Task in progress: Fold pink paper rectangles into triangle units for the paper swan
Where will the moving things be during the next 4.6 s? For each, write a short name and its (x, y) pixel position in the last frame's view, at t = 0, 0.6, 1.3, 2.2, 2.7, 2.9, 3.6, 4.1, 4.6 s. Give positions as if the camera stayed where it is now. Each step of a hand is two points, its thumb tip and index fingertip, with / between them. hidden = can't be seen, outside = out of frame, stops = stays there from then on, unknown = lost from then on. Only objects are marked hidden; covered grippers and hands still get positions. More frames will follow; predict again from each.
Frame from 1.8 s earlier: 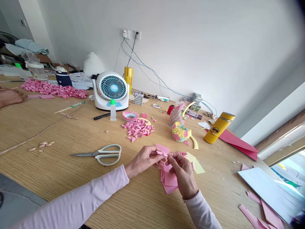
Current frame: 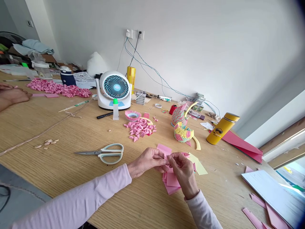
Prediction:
left hand: (170, 161)/(169, 163) (168, 157)/(168, 156) (171, 160)/(167, 162) (166, 161)/(172, 163) (169, 159)/(172, 160) (169, 158)/(168, 158) (168, 156)/(170, 158) (167, 153)/(167, 153) (169, 158)/(169, 156)
right hand: (168, 157)/(168, 160) (169, 157)/(166, 162) (166, 159)/(165, 166) (167, 160)/(164, 161) (170, 159)/(168, 161) (170, 159)/(168, 161) (172, 156)/(172, 159) (169, 159)/(171, 154) (170, 157)/(171, 155)

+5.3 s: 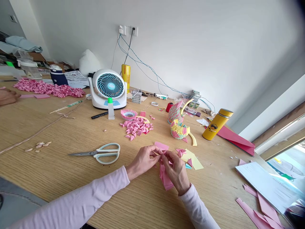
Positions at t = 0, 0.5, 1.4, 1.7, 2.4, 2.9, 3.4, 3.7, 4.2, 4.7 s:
folded pink paper piece: (163, 153) (162, 152) (163, 154) (163, 154) (165, 157) (165, 155) (164, 157) (164, 157) (165, 159) (166, 160)
left hand: (163, 156)/(163, 156) (164, 154)/(162, 153) (163, 150)/(164, 154) (163, 151)/(162, 153) (163, 151)/(164, 155) (164, 152)/(164, 158) (167, 156)/(164, 160) (167, 156)/(164, 160) (167, 158)/(168, 163) (168, 160)/(166, 162)
right hand: (162, 155)/(160, 157) (164, 156)/(158, 157) (168, 157)/(161, 149) (167, 155)/(162, 149) (167, 155)/(165, 155) (169, 153)/(166, 153) (167, 153)/(165, 155) (166, 154)/(165, 158) stops

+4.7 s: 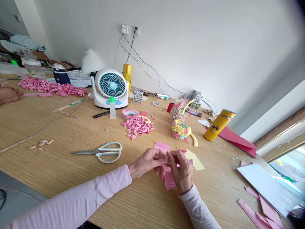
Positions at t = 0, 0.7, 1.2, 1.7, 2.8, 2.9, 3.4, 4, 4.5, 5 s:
folded pink paper piece: (167, 160) (167, 156) (166, 157) (166, 160) (185, 151) (182, 151) hidden hidden hidden hidden
pink paper rectangle: (162, 147) (162, 147) (162, 147) (162, 147) (162, 147) (166, 148) (177, 151) (174, 155) (173, 158) (176, 157)
left hand: (170, 160)/(168, 162) (168, 155)/(167, 158) (168, 158)/(167, 159) (168, 158)/(167, 161) (159, 147)/(159, 145) (161, 146)/(160, 146) (174, 152)/(171, 156) (167, 149)/(168, 151) (171, 152)/(168, 158) (171, 155)/(168, 157)
right hand: (169, 155)/(168, 159) (169, 154)/(170, 154) (168, 157)/(167, 162) (167, 160)/(169, 166) (190, 150)/(187, 149) (186, 150)/(184, 148) (178, 154)/(176, 154) (179, 158)/(178, 163) (178, 161)/(176, 166) (178, 156)/(176, 157)

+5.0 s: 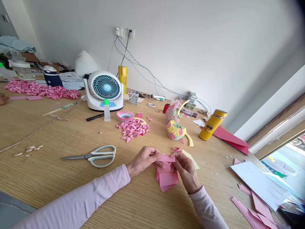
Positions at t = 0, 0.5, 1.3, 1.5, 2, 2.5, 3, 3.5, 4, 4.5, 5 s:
pink paper rectangle: (166, 158) (166, 155) (169, 155) (169, 157) (169, 158) (170, 154) (168, 156) (168, 156) (167, 156) (166, 157) (163, 150)
left hand: (166, 156)/(163, 159) (164, 152)/(163, 156) (166, 155)/(163, 159) (165, 155)/(165, 155) (164, 154)/(163, 157) (166, 157)/(166, 153) (167, 156)/(166, 157) (167, 157)/(166, 158) (166, 159)/(166, 160) (168, 161)/(167, 164) (166, 156)/(165, 159)
right hand: (172, 157)/(170, 158) (172, 155)/(173, 160) (171, 157)/(170, 163) (172, 157)/(170, 160) (174, 159)/(171, 160) (171, 156)/(169, 156) (169, 157)/(171, 152) (169, 157)/(172, 152) (168, 158)/(171, 151) (168, 158)/(171, 151) (165, 151)/(167, 157)

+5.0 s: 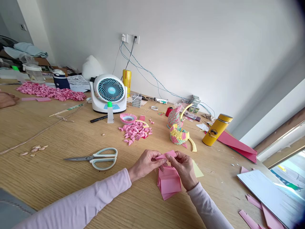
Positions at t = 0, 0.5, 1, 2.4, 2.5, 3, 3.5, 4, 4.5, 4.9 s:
pink paper rectangle: (166, 155) (168, 154) (167, 152) (164, 155) (164, 153) (163, 150) stops
left hand: (169, 161)/(168, 164) (166, 158)/(164, 164) (169, 158)/(163, 163) (164, 152)/(165, 152) (164, 152)/(165, 151) (166, 150)/(165, 151) (166, 151)/(164, 151) (166, 151)/(164, 150) (164, 147)/(164, 149) (165, 147)/(164, 149)
right hand: (167, 156)/(170, 162) (171, 152)/(174, 159) (172, 148)/(175, 155) (168, 153)/(166, 153) (167, 153)/(165, 152) (166, 153)/(166, 152) (167, 151)/(164, 153) stops

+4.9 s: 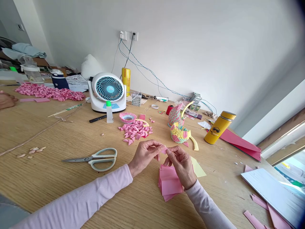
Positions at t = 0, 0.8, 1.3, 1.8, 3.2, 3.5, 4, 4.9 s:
left hand: (166, 147)/(164, 149) (165, 148)/(167, 153) (165, 150)/(170, 150) (165, 150)/(169, 150) (165, 149)/(167, 153) (166, 150)/(169, 156) (169, 154)/(168, 155) (166, 150)/(169, 154)
right hand: (168, 151)/(167, 154) (171, 151)/(167, 151) (172, 150)/(167, 149) (171, 151)/(170, 146) (169, 155)/(166, 154) (170, 152)/(169, 154) stops

